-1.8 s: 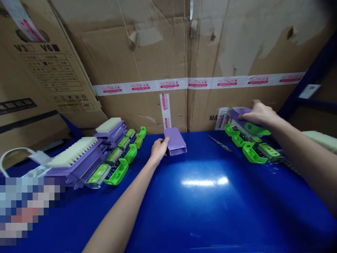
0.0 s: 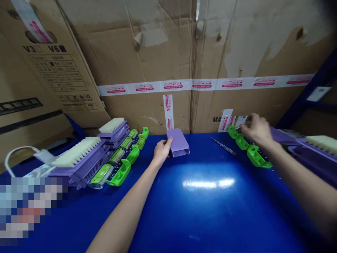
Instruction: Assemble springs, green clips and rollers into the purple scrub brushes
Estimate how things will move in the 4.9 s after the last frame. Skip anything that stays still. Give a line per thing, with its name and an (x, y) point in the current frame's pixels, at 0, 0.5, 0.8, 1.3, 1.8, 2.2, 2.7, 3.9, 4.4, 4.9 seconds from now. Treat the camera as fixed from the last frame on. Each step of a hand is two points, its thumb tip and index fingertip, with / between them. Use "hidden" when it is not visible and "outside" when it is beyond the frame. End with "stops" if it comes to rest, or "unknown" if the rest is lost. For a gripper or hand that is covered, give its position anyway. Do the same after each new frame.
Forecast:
purple scrub brush body: (178, 142) (188, 143) (194, 142) (193, 141) (192, 143) (189, 143) (189, 144) (190, 144) (186, 140) (186, 140)
left hand: (171, 137)/(171, 145) (174, 140)/(178, 142) (174, 142)/(178, 138) (192, 152)/(191, 139) (195, 157)/(187, 140) (184, 145)/(181, 139) (183, 143)/(181, 142) (184, 151)/(180, 139) (181, 150)/(178, 137) (182, 150)/(178, 137)
right hand: (239, 125)/(249, 118) (183, 149)/(190, 132) (190, 146)/(197, 132) (202, 137)/(203, 131) (202, 140)/(203, 132) (203, 140)/(203, 131) (203, 142)/(206, 130) (207, 144)/(205, 131) (230, 144)/(229, 144) (252, 151)/(253, 149)

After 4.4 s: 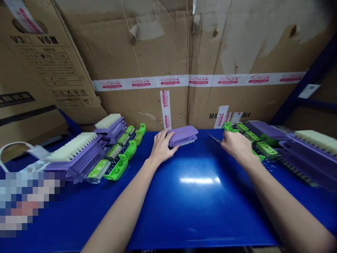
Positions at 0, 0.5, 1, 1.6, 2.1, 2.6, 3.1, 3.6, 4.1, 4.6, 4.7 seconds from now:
green end cap: (258, 155) (251, 154) (250, 154) (208, 146) (204, 145) (205, 143) (208, 140) (208, 140) (200, 146) stops
left hand: (178, 145)/(175, 133) (178, 145)/(175, 133) (178, 146)/(175, 133) (179, 143)/(176, 133) (175, 140)/(178, 134) (180, 141)/(181, 138) (181, 142)/(181, 135) (184, 146)/(180, 134) (188, 149)/(184, 137) (189, 150)/(184, 138) (190, 153)/(185, 136)
right hand: (225, 139)/(224, 140) (245, 145)/(246, 144) (246, 149)/(240, 148) (200, 142)/(203, 137) (202, 138)/(202, 136) (201, 145)/(201, 137) (206, 141)/(204, 133) (205, 140)/(204, 133) (204, 137)/(199, 136) (197, 137)/(195, 136) (196, 138)/(193, 136)

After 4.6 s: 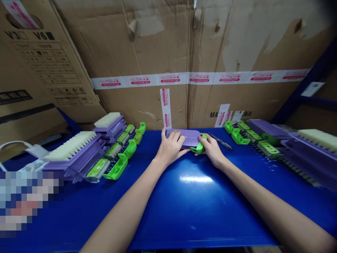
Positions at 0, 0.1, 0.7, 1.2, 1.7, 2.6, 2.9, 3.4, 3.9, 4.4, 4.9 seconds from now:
purple scrub brush body: (184, 138) (184, 139) (184, 142) (181, 145) (181, 145) (184, 145) (184, 144) (186, 141) (187, 137) (187, 138) (179, 133)
green end cap: (200, 146) (200, 146) (198, 147) (195, 149) (197, 147) hidden hidden hidden (194, 147) (177, 141) (162, 136)
left hand: (189, 149)/(185, 137) (190, 152)/(186, 135) (191, 157)/(185, 131) (186, 153)/(189, 136) (188, 153)/(193, 137) (191, 153)/(187, 134) (190, 152)/(188, 134) (192, 152)/(188, 133) (192, 152)/(189, 137) (194, 153)/(187, 139) (181, 145)/(178, 132)
right hand: (198, 136)/(195, 135) (197, 137)/(194, 135) (197, 138)/(191, 134) (195, 144)/(190, 134) (194, 143)/(192, 131) (194, 142)/(192, 133) (195, 141)/(194, 132) (197, 138)/(200, 129) (198, 135)/(199, 127) (209, 131)/(203, 131) (203, 137)/(199, 134)

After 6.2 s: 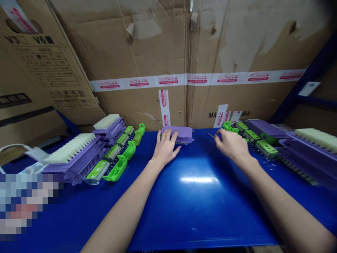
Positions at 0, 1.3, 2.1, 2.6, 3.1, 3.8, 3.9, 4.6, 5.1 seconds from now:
flat green clip plate: (266, 148) hidden hidden hidden (266, 156) (190, 143) (190, 144) (191, 145) (183, 142)
white roller in clear holder: hidden hidden hidden hidden (268, 161) (189, 146) (188, 147) (194, 149) (185, 146)
small screwdriver: (211, 136) (211, 136) (211, 136) (211, 136) (211, 136) (211, 136) (211, 136) (211, 136) (215, 141)
right hand: (216, 137)/(216, 135) (254, 146)/(253, 145) (251, 147)/(256, 144) (255, 148)/(255, 146) (259, 146)/(259, 144) (200, 149)/(193, 151) (197, 151)/(191, 153) (232, 152)/(224, 147) (225, 153)/(220, 149)

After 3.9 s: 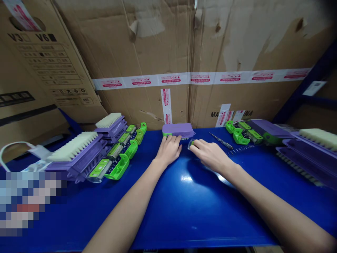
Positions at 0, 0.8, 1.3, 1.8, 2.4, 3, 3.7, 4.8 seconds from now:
flat green clip plate: (193, 143) (194, 144) (185, 141) (184, 139) (178, 139) (192, 146) (187, 146) (188, 149)
white roller in clear holder: (190, 146) (196, 148) (187, 145) (185, 144) (180, 142) (173, 141) (167, 136) (167, 136)
metal coil spring: (242, 149) hidden hidden hidden (187, 146) (202, 133) (195, 149) (215, 133)
left hand: (181, 145)/(180, 138) (191, 151)/(192, 143) (182, 144)/(182, 143) (180, 141)/(180, 141) (175, 137)/(176, 136) (188, 150)/(190, 151) (184, 148)/(184, 148) (188, 146)/(192, 144)
right hand: (200, 150)/(193, 152) (235, 152)/(227, 147) (228, 153)/(223, 149) (212, 141)/(212, 136) (191, 151)/(189, 145) (206, 139)/(197, 135) (201, 145)/(196, 140) (200, 136)/(201, 139)

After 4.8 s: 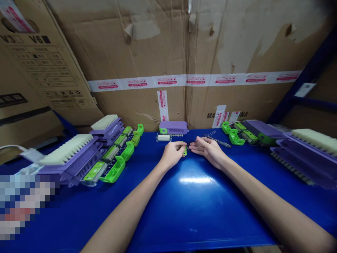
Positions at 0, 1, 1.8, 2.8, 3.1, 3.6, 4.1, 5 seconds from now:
left hand: (185, 147)/(188, 145) (188, 149)/(190, 143) (187, 143)/(189, 140) (191, 150)/(186, 138) (189, 149)/(188, 139) (189, 149)/(189, 138) (188, 150)/(188, 139) (186, 150)/(189, 141)
right hand: (196, 137)/(197, 140) (191, 146)/(198, 144) (189, 144)/(197, 142) (188, 144)/(193, 143) (187, 145)/(192, 144) (189, 141)/(192, 144) (188, 143)/(191, 145) (187, 153)/(186, 147)

